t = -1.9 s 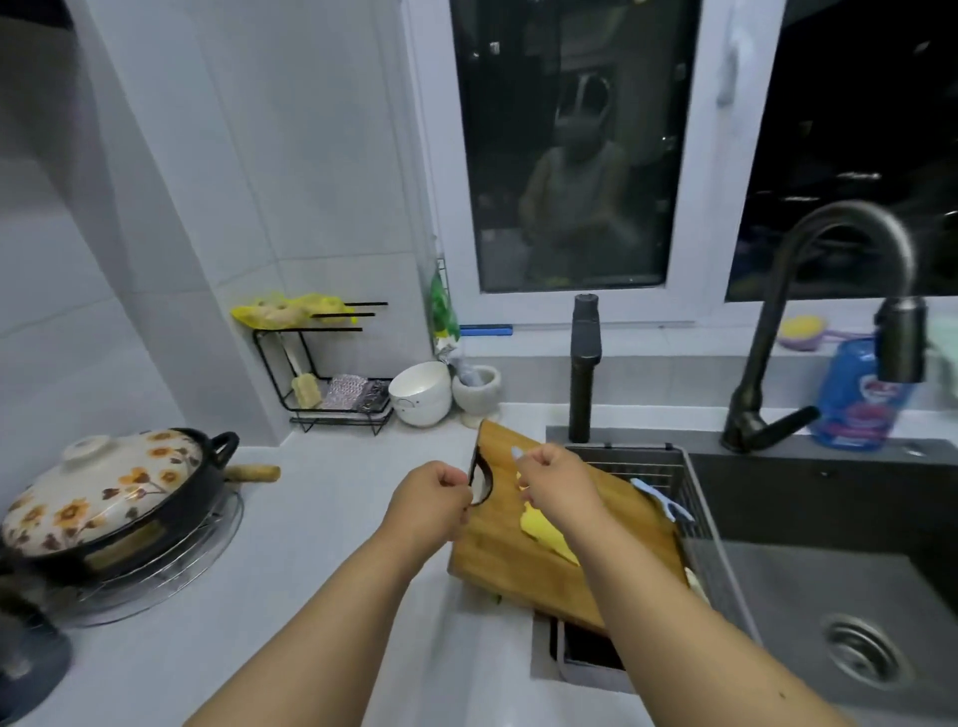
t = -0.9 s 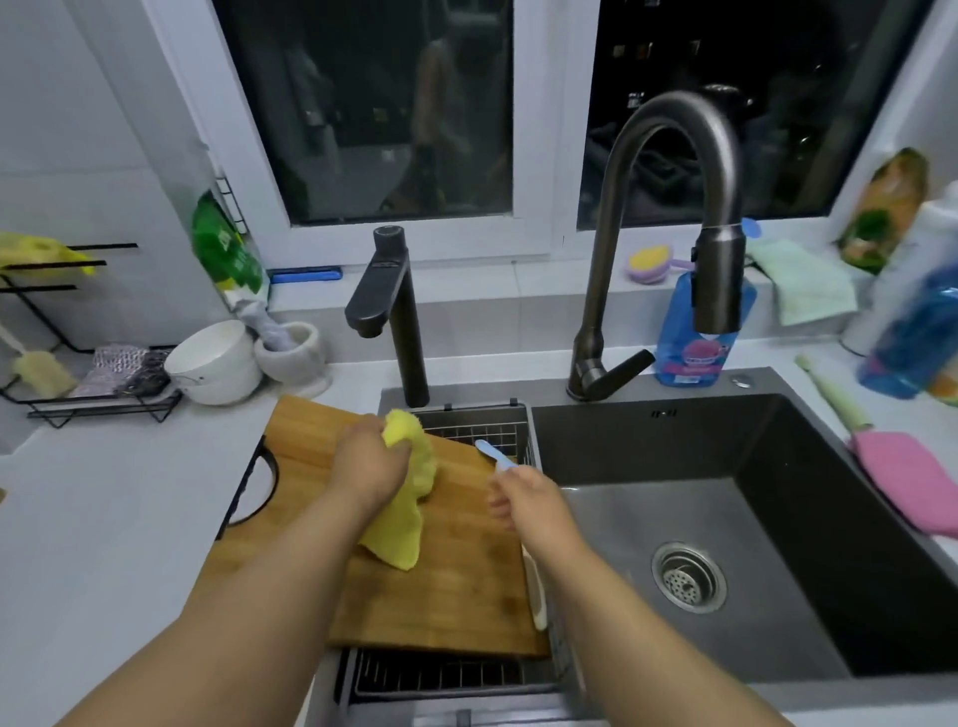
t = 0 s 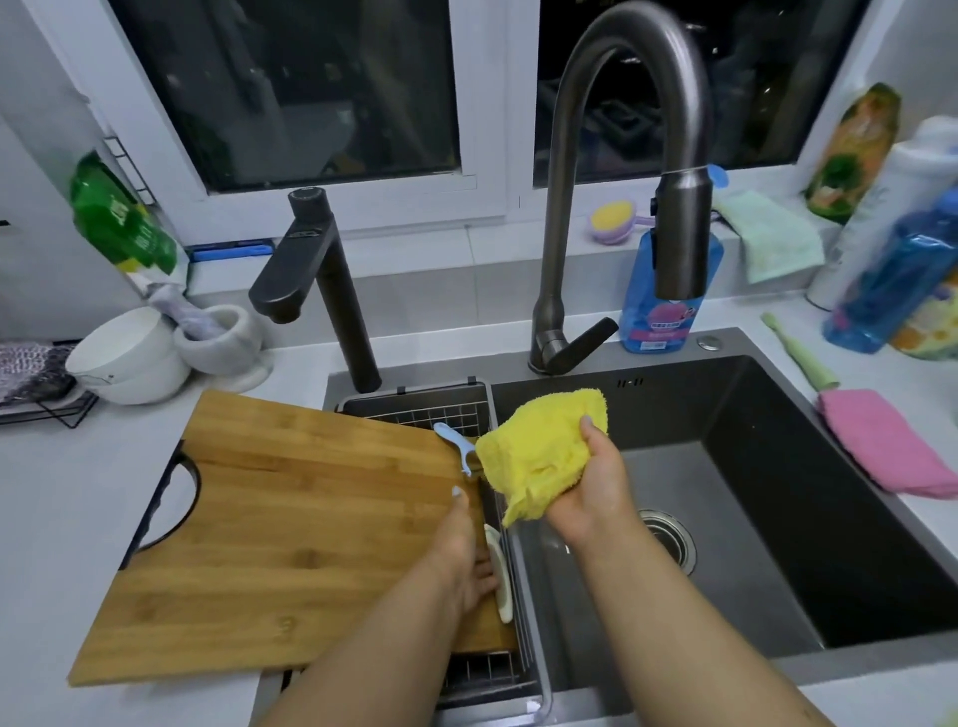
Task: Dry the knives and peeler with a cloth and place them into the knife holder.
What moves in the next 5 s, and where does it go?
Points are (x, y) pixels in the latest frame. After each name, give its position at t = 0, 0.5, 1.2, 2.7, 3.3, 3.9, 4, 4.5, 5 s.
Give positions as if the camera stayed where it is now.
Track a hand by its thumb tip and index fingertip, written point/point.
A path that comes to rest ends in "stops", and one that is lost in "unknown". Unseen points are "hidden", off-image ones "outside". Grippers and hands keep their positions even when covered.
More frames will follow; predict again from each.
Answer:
yellow cloth: (539, 450) (547, 455) (537, 470) (391, 509) (357, 490) (176, 552) (161, 559) (222, 534) (287, 496)
small white-handled knife: (495, 555) (495, 555) (505, 573) (345, 544) (101, 616) (34, 586) (44, 558) (135, 544) (75, 506)
left hand: (463, 484)/(479, 535) (479, 547)/(504, 555) (480, 580)/(498, 567) (328, 555)/(343, 533) (47, 664)/(99, 633) (6, 575)/(43, 560) (19, 556)/(63, 547) (116, 540)/(161, 516) (79, 553)/(111, 536)
right hand: (574, 416)/(543, 422) (591, 417)/(556, 424) (590, 432)/(544, 435) (370, 492)/(404, 464) (338, 474)/(379, 451) (119, 525)/(155, 489) (97, 534)/(122, 501) (147, 505)/(185, 474) (241, 461)/(260, 436)

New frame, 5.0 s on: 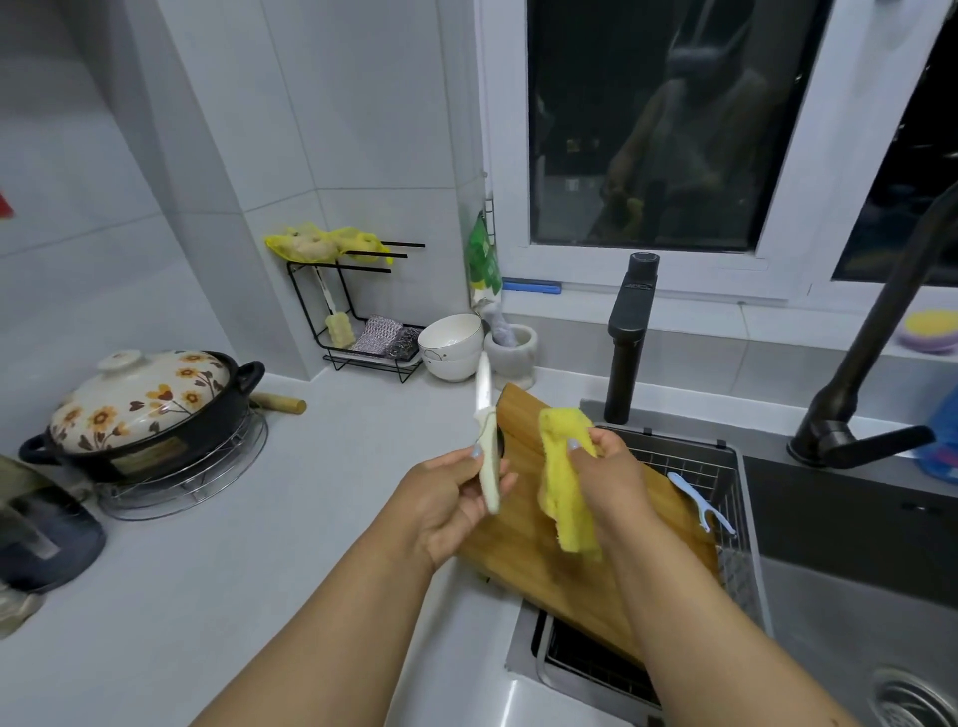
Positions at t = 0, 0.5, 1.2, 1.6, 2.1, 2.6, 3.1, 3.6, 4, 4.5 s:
yellow cloth: (566, 480) (578, 513) (578, 513) (578, 513) (578, 513) (578, 513) (578, 513) (578, 513) (578, 513) (710, 508)
small white-handled knife: (486, 427) (322, 422) outside outside outside outside outside hidden hidden hidden
left hand: (488, 456)/(499, 454) (345, 436)/(354, 428) outside outside outside outside (42, 461)/(58, 457) (374, 449)/(384, 451) (537, 462)/(512, 460) (735, 437)/(731, 458)
right hand: (571, 437)/(577, 425) (357, 452)/(367, 436) outside outside outside outside (38, 400)/(30, 421) (472, 446)/(461, 461) (644, 493)/(637, 512) (777, 451)/(700, 451)

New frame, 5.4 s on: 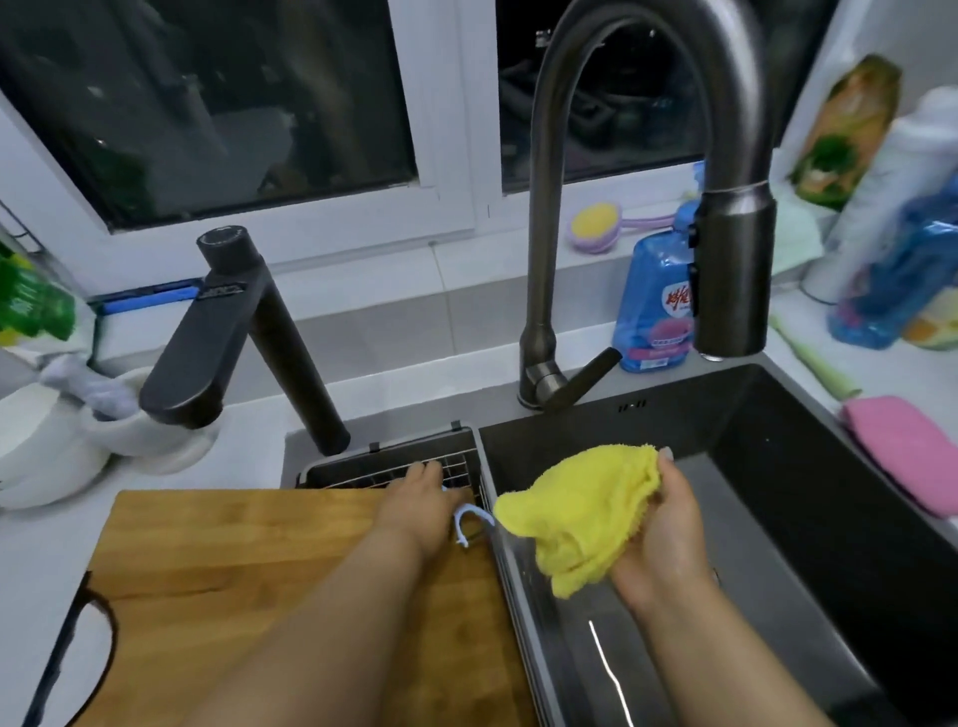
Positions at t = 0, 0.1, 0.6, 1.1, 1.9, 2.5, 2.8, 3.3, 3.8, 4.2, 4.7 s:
yellow cloth: (584, 513) (588, 510) (519, 484) (441, 548) (465, 521) (364, 570) (456, 542) (382, 534) (378, 581) (305, 625) (305, 625)
light blue peeler: (467, 517) (467, 519) (419, 505) (382, 559) (278, 567) (285, 549) (256, 543) (277, 573) (223, 594) (65, 595) outside
left hand: (460, 512)/(469, 483) (460, 505)/(466, 482) (418, 489)/(396, 538) (355, 546)/(333, 612) (229, 555)/(203, 641) (225, 526)/(259, 592) (223, 574)/(255, 585) (265, 584)/(314, 564) (160, 624)/(205, 605) (7, 639)/(46, 615) outside
right hand: (656, 449)/(596, 450) (662, 449)/(602, 447) (553, 432)/(529, 423) (438, 480)/(442, 514) (497, 462)/(478, 472) (306, 574)/(309, 620) (461, 498)/(452, 505) (315, 533)/(325, 506) (313, 554)/(311, 583) (180, 612)/(210, 543) outside

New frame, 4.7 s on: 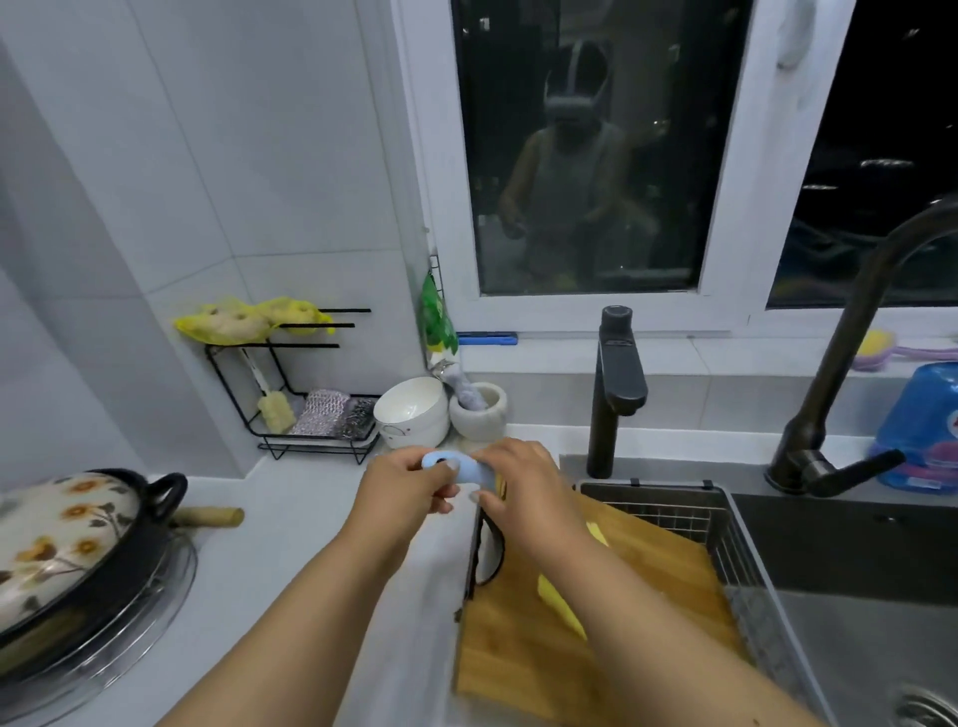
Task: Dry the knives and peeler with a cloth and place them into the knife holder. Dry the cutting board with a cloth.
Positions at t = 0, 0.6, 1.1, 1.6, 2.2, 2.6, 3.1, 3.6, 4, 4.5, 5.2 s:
yellow cloth: (563, 594) (563, 594) (563, 594) (563, 594) (563, 594) (563, 594) (576, 580) (538, 555) (610, 563) (664, 586) (631, 597)
light blue peeler: (460, 468) (358, 371) (346, 361) (302, 371) (282, 374) stops
bamboo cutting board: (599, 607) (599, 607) (599, 607) (599, 607) (599, 607) (599, 607) (595, 605) (568, 594) (642, 613) (656, 635) (672, 640)
left hand: (450, 463)/(459, 466) (345, 365)/(342, 368) (336, 349)/(334, 358) (292, 356)/(290, 365) (287, 375)/(287, 383) (416, 459)/(422, 473) (487, 511)/(483, 558) (441, 505)/(454, 542) (495, 523)/(515, 555) (502, 550)/(513, 600) (500, 583)/(496, 589)
right hand: (469, 481)/(466, 442) (349, 387)/(359, 382) (339, 374)/(347, 381) (312, 382)/(324, 370) (317, 377)/(332, 366) (437, 420)/(436, 429) (568, 566)/(586, 555) (533, 582)/(551, 534) (583, 582)/(598, 542) (679, 547)/(675, 568) (579, 615)/(580, 584)

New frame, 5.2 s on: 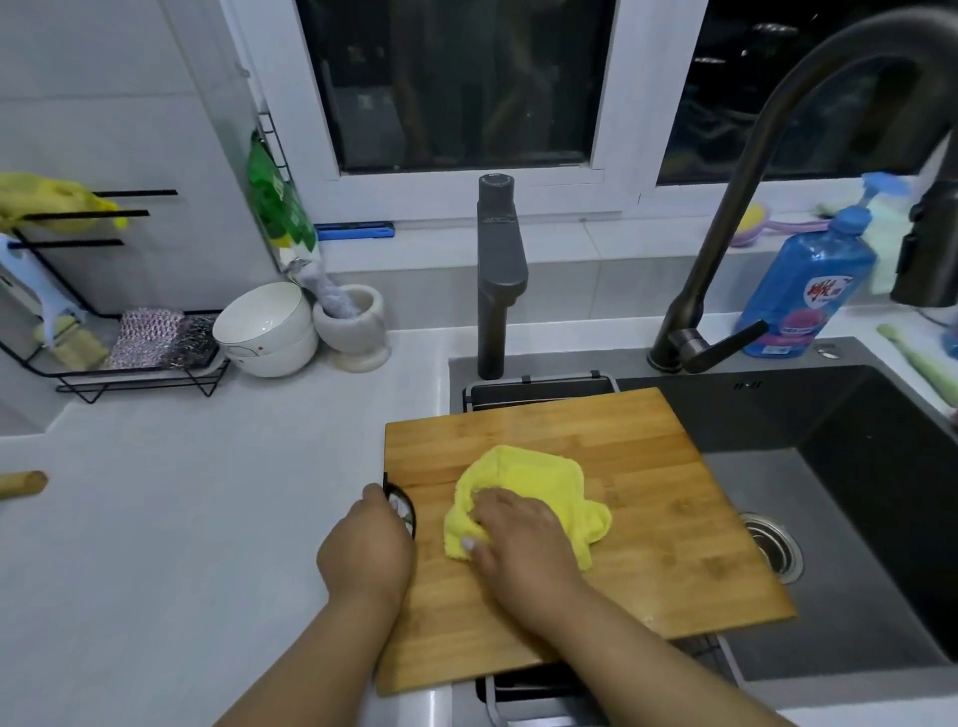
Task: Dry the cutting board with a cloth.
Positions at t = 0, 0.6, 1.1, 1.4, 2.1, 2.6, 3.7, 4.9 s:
yellow cloth: (524, 492) (460, 432) (632, 426) (522, 483) (467, 593) (691, 488) (703, 457) (733, 434)
bamboo cutting board: (561, 525) (560, 512) (554, 529) (562, 527) (558, 533) (554, 538) (548, 538) (525, 521)
left hand: (383, 506)/(380, 512) (381, 505)/(383, 526) (383, 502)/(386, 467) (388, 505)/(399, 462) (389, 505)/(399, 461) (396, 500)/(402, 458) (367, 524)/(372, 522) (260, 435)/(335, 477)
right hand: (466, 526)/(469, 493) (444, 457)/(437, 426) (603, 440)/(609, 418) (513, 517)/(505, 474) (464, 660)/(451, 648) (698, 496)/(699, 469) (710, 429)/(707, 427) (749, 399)/(725, 396)

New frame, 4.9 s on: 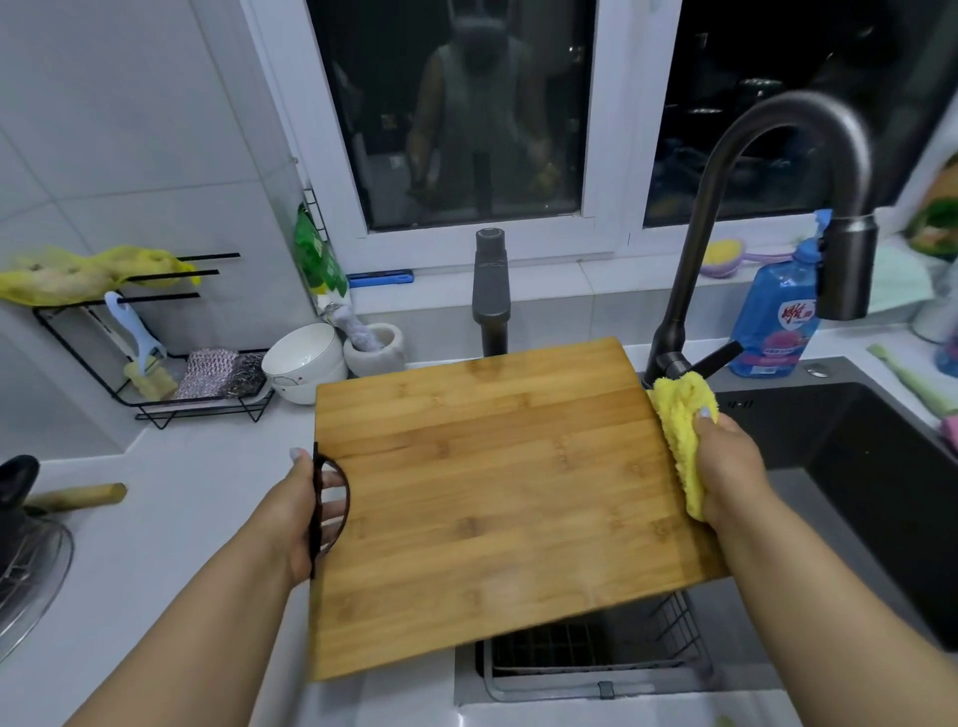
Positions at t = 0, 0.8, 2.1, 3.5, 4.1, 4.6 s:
yellow cloth: (684, 432) (754, 436) (708, 468) (507, 420) (471, 489) (666, 503)
bamboo cutting board: (501, 498) (538, 427) (543, 506) (529, 516) (542, 519) (529, 523)
left hand: (299, 439)/(357, 477) (373, 409)/(387, 399) (394, 465)/(414, 475) (394, 491)/(416, 468) (391, 491)/(403, 474) (390, 490)/(404, 477)
right hand: (704, 405)/(690, 405) (771, 399)/(741, 395) (715, 438)/(710, 438) (508, 428)/(505, 408) (461, 506)/(459, 474) (663, 521)/(667, 497)

